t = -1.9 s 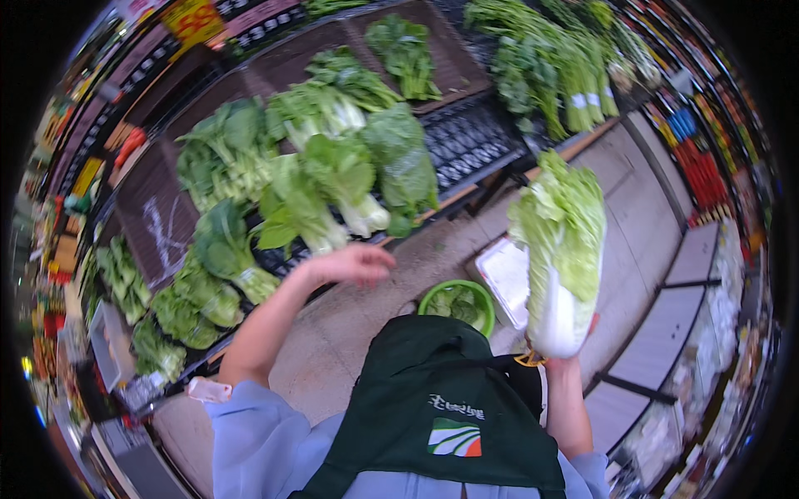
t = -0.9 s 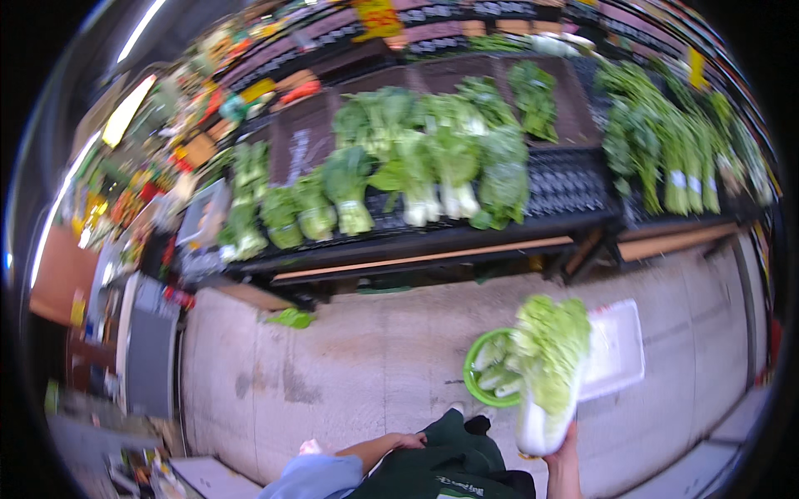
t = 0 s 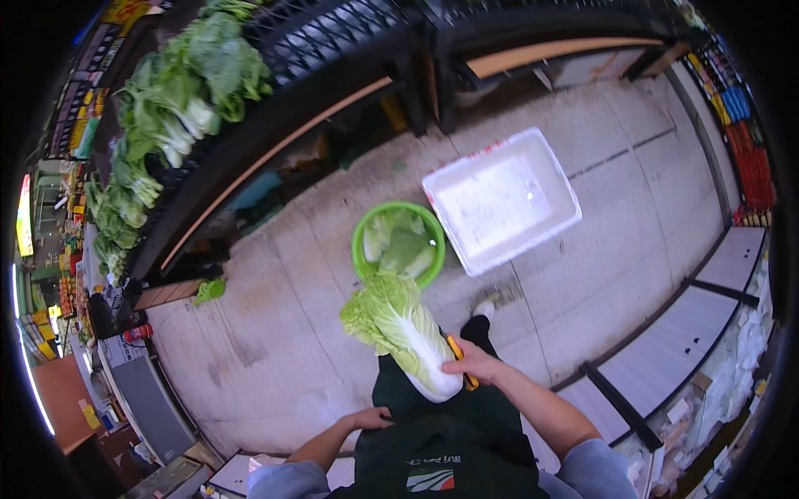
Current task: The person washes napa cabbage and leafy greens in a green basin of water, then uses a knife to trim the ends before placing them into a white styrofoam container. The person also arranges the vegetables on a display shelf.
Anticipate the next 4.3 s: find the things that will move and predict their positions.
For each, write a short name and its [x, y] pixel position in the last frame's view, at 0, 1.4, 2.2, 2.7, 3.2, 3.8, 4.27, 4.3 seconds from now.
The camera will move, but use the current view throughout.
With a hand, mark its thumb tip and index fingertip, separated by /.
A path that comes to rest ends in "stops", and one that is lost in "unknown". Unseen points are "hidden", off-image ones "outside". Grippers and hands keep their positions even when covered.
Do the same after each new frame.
large napa cabbage: [402, 337] [394, 240] [406, 235] [404, 244] stops
yellow utility knife: [461, 359] [464, 303] [454, 289] stops
left hand: [393, 427]/[390, 418] [403, 258]/[378, 236] [413, 248]/[400, 226] [406, 249]/[392, 231] [378, 246]/[359, 233] [388, 246]/[368, 241] [383, 247]/[369, 239] [381, 247]/[369, 240]
right hand: [438, 369]/[433, 341] [462, 309]/[464, 301] [458, 294]/[452, 285] stops

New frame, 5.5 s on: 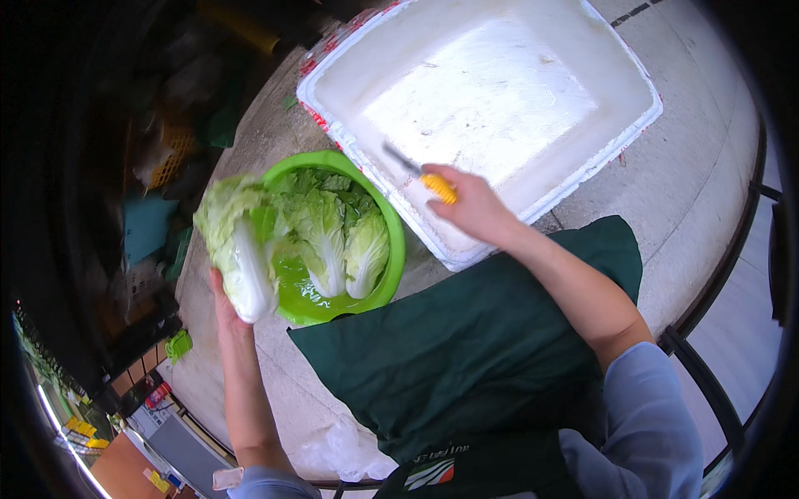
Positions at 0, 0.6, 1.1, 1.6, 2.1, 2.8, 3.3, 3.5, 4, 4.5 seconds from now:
large napa cabbage: [321, 237] [321, 237] [321, 237] [321, 237] [321, 237] [318, 229] [312, 252] [313, 254] [294, 275] [263, 242]
small napa cabbage: [240, 247] [424, 129] [431, 112] [419, 125] [427, 158] [419, 172] stops
yellow utility knife: [427, 178] [520, 126] [494, 130] [470, 135] [502, 195] [465, 166] [471, 164] [467, 162] [471, 149] [469, 141]
left hand: [208, 270]/[237, 244] [417, 112]/[422, 117] [457, 116]/[406, 113] [439, 126]/[397, 137] [473, 133]/[447, 123] [352, 267]/[303, 245] [321, 282]/[286, 249] [318, 294]/[293, 254] [288, 287]/[288, 264] [235, 262]/[258, 253]
right hand: [432, 203]/[428, 168] [501, 132]/[493, 119] [472, 132]/[470, 120] [447, 144]/[455, 126] [462, 166]/[464, 170] [449, 179]/[448, 165] [456, 177]/[454, 165] [453, 178]/[451, 165] [458, 164]/[455, 152] [454, 157]/[450, 144]

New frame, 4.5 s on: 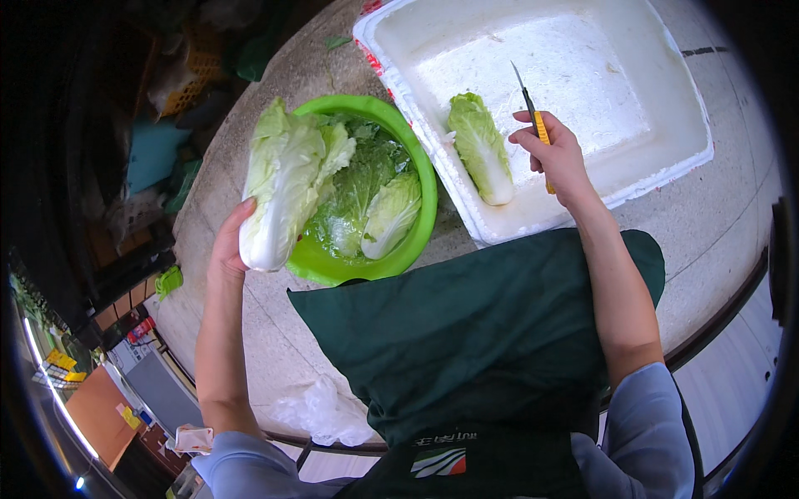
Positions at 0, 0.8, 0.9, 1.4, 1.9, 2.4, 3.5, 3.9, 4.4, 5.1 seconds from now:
large napa cabbage: [285, 185] [517, 86] [524, 106] [505, 119] stops
pale napa cabbage: [392, 215] [392, 215] [392, 215] [392, 215] [392, 215] [393, 208] [362, 225] [316, 214] [313, 188] [563, 113]
yellow utility knife: [537, 125] [590, 98] [578, 112] [559, 150] [569, 129] [547, 141] [542, 141] [539, 136] [569, 122] [602, 117]
left hand: [250, 202]/[276, 195] [546, 104]/[481, 74] [553, 124]/[493, 97] [555, 150]/[499, 126] [329, 145]/[324, 141] [400, 238]/[388, 204] [362, 243]/[358, 192] [296, 212]/[307, 195] [278, 185]/[303, 179] [576, 126]/[530, 83]
right hand: [519, 136]/[515, 122] [580, 71]/[564, 75] [560, 86]/[557, 93] [525, 142]/[533, 122] [543, 133]/[560, 105] [528, 151]/[527, 132] [524, 147]/[522, 135] [523, 142]/[520, 132] [549, 122]/[543, 115] [575, 109]/[578, 107]

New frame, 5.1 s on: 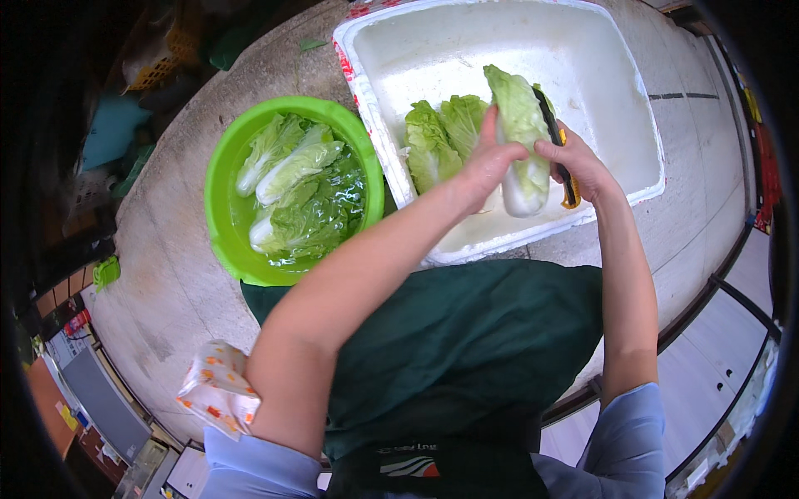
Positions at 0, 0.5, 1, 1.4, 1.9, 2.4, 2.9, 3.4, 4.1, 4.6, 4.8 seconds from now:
slender napa cabbage: [297, 166] [297, 166] [299, 167] [309, 161] [299, 177] [285, 194] [258, 210] [388, 125] [548, 135] [538, 142] [542, 140]
yellow utility knife: [558, 147] [556, 134] [539, 142] [489, 180] [487, 176] [483, 166] [506, 153] [496, 163] [574, 165] [556, 140] [561, 144]
left hand: [533, 153]/[493, 109] [523, 144]/[498, 106] [270, 204]/[266, 184] [298, 197]/[283, 166] [299, 198]/[282, 170] [287, 202]/[272, 179] [251, 225]/[248, 197] [378, 144]/[374, 119] [514, 191]/[477, 140] [465, 144]/[441, 103] [433, 118]/[415, 83]
right hand: [533, 137]/[536, 137] [527, 151]/[542, 122] [521, 153]/[544, 115] [466, 185]/[469, 164] [462, 181]/[463, 168] [461, 175]/[460, 164] [482, 149]/[481, 138] [477, 161]/[456, 136] [555, 135]/[545, 122] [544, 156]/[551, 129] [548, 159]/[555, 131]

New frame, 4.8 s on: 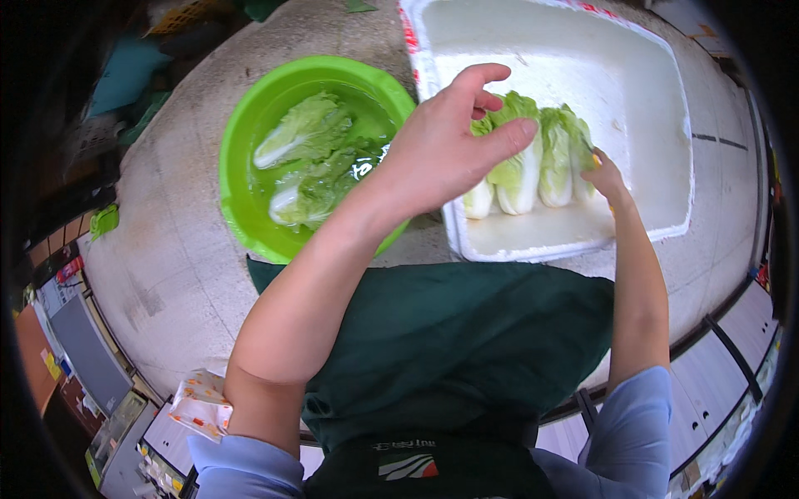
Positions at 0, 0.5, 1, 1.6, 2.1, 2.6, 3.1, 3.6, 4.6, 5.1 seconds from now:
small leafy napa cabbage: [301, 130] [307, 131] [310, 131] [265, 150] [265, 161] [490, 103] [495, 152] [506, 164] stops
dark-leafed napa cabbage: [312, 191] [312, 191] [312, 191] [312, 191] [312, 191] [312, 191] [312, 191] [331, 185] [334, 187] [291, 163]
yellow utility knife: [597, 160] [547, 172] [519, 192] [505, 170] [540, 156] [573, 173] [524, 169] [548, 179] [577, 188] [603, 183]
left hand: [518, 124]/[496, 78] [290, 156]/[281, 115] [296, 167]/[286, 132] [257, 186]/[254, 140] [261, 198]/[257, 154] [514, 130]/[484, 90] [524, 195]/[480, 150] [300, 214]/[303, 157] [315, 198]/[328, 204] [260, 160]/[285, 162]
right hand: [582, 172]/[593, 146] [527, 172]/[532, 150] [497, 192]/[497, 175] [487, 178]/[484, 161] [519, 158]/[516, 141] [567, 150]/[552, 130] [512, 181]/[524, 154] [534, 190]/[541, 168] [568, 178]/[562, 161] [603, 169]/[598, 153]

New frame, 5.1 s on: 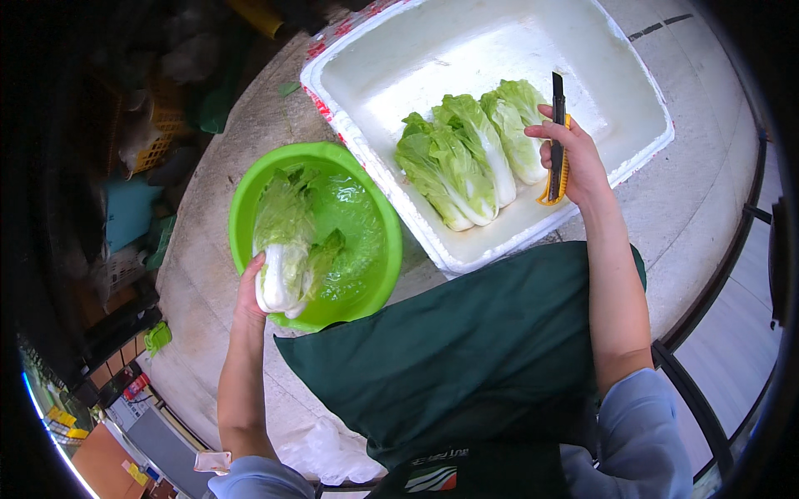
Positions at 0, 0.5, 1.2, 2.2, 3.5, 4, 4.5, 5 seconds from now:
dark-leafed napa cabbage: [285, 247] [270, 233] [410, 102] [501, 132] [516, 126] stops
yellow utility knife: [557, 137] [552, 134] [568, 130] [530, 138] [540, 325] hidden hidden hidden
left hand: [260, 254]/[284, 247] [235, 240]/[262, 225] [389, 101]/[408, 91] [543, 225]/[517, 176] [319, 379]/[318, 366] outside outside outside
right hand: [545, 125]/[539, 111] [539, 121]/[533, 107] [569, 100]/[536, 93] [528, 155]/[528, 125] [543, 345]/[526, 311] unknown

